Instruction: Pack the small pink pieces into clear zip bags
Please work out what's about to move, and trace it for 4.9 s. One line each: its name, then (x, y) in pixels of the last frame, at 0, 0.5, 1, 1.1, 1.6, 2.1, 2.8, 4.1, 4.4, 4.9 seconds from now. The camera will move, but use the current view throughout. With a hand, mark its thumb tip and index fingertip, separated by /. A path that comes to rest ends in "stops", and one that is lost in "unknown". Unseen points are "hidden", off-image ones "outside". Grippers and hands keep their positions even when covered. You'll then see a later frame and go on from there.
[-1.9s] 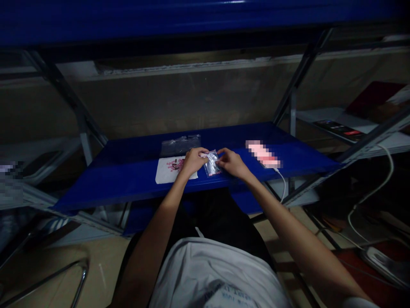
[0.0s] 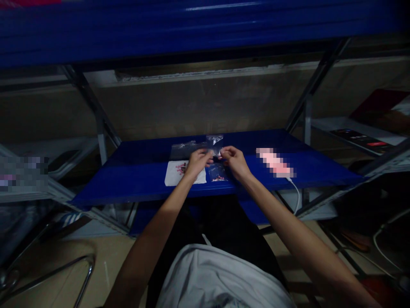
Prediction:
clear zip bag: (215, 147) (216, 162) (212, 162) (213, 162) (207, 164) (198, 164) (181, 166) (181, 167) (181, 167) (177, 167)
left hand: (212, 151)/(208, 149) (211, 171)/(210, 165) (204, 166)/(204, 160) (205, 167)/(204, 160) (212, 171)/(207, 151) (206, 170)/(202, 155) (186, 172)/(183, 162) (191, 174)/(191, 167) (187, 172)/(185, 165) (183, 170)/(182, 163)
right hand: (220, 152)/(221, 151) (221, 161)/(222, 148) (219, 161)/(224, 161) (219, 161)/(224, 161) (209, 163)/(215, 168) (200, 166)/(201, 172) (196, 173)/(193, 175) (186, 164)/(185, 166) (192, 164)/(188, 166) (188, 173)/(185, 176)

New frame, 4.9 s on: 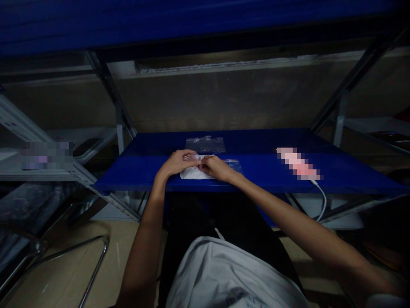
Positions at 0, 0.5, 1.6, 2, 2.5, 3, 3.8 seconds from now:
left hand: (201, 163)/(198, 156) (206, 167)/(205, 160) (204, 166)/(201, 157) (207, 167)/(207, 160) (204, 165)/(201, 156) stops
right hand: (203, 167)/(200, 170) (203, 155)/(201, 158) (205, 163)/(204, 166) (204, 158)/(201, 160) (207, 165)/(204, 166) (210, 160)/(207, 162) (207, 163)/(204, 164)

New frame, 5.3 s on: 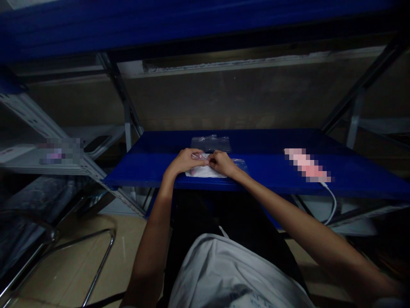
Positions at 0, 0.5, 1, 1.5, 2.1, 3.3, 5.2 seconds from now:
clear zip bag: (201, 157) (203, 158) (210, 158) (224, 162) (237, 164) (242, 166) (258, 167)
left hand: (208, 163)/(204, 154) (212, 165)/(210, 158) (217, 166)/(216, 155) (224, 153)/(220, 153) (236, 152)/(232, 155) (242, 158)/(242, 156) (211, 148)/(211, 145)
right hand: (209, 163)/(207, 163) (212, 154)/(210, 155) (215, 160)/(216, 165) (234, 155)/(233, 151) (242, 153)/(244, 150) (245, 154)/(246, 159) unknown

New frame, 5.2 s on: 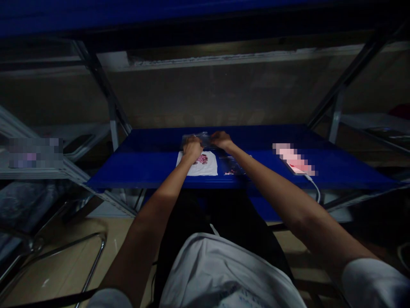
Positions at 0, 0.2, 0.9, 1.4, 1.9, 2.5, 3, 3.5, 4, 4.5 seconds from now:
clear zip bag: (204, 139) (204, 140) (212, 155) (206, 161) (200, 163) (204, 163) (199, 166) (200, 165) (196, 166) (193, 166)
left hand: (202, 146)/(201, 143) (202, 144)/(204, 145) (210, 159)/(211, 151) (205, 171)/(198, 158) (192, 166)/(186, 161) (211, 170)/(206, 152) (207, 170)/(200, 155) (208, 170)/(199, 155) (203, 169)/(196, 157) (199, 169)/(194, 157)

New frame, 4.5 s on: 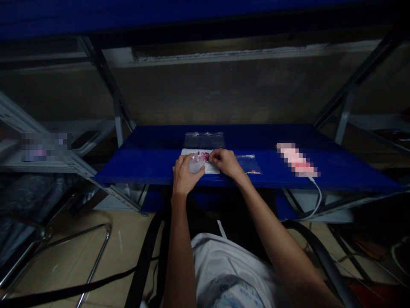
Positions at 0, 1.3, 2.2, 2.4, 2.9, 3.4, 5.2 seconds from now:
clear zip bag: (196, 163) (199, 164) (194, 163) (194, 164) (192, 160) (185, 159) (194, 156)
left hand: (202, 167)/(197, 155) (205, 168)/(202, 156) (201, 166)/(196, 155) (201, 167)/(196, 155) (199, 163)/(193, 153) (194, 162)/(188, 152) (200, 159)/(196, 149)
right hand: (214, 159)/(210, 160) (205, 159)/(204, 163) (212, 159)/(208, 158) (211, 160)/(207, 159) (214, 159)/(208, 158) (218, 158)/(211, 157) unknown

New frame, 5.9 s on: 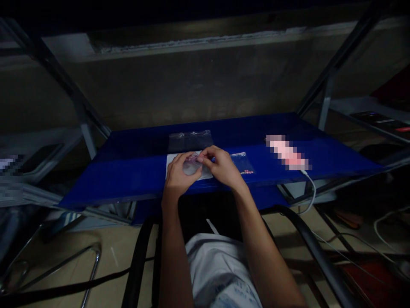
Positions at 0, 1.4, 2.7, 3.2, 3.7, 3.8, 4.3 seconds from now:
clear zip bag: (191, 165) (182, 168) (187, 168) (181, 168) (184, 167) stops
left hand: (199, 168)/(196, 155) (188, 168)/(179, 160) (195, 170)/(186, 160) (189, 169)/(180, 160) (191, 169)/(183, 160) stops
right hand: (200, 158)/(198, 160) (198, 164)/(196, 164) (192, 156)/(188, 158) (194, 164)/(189, 165) (196, 156)/(192, 157) stops

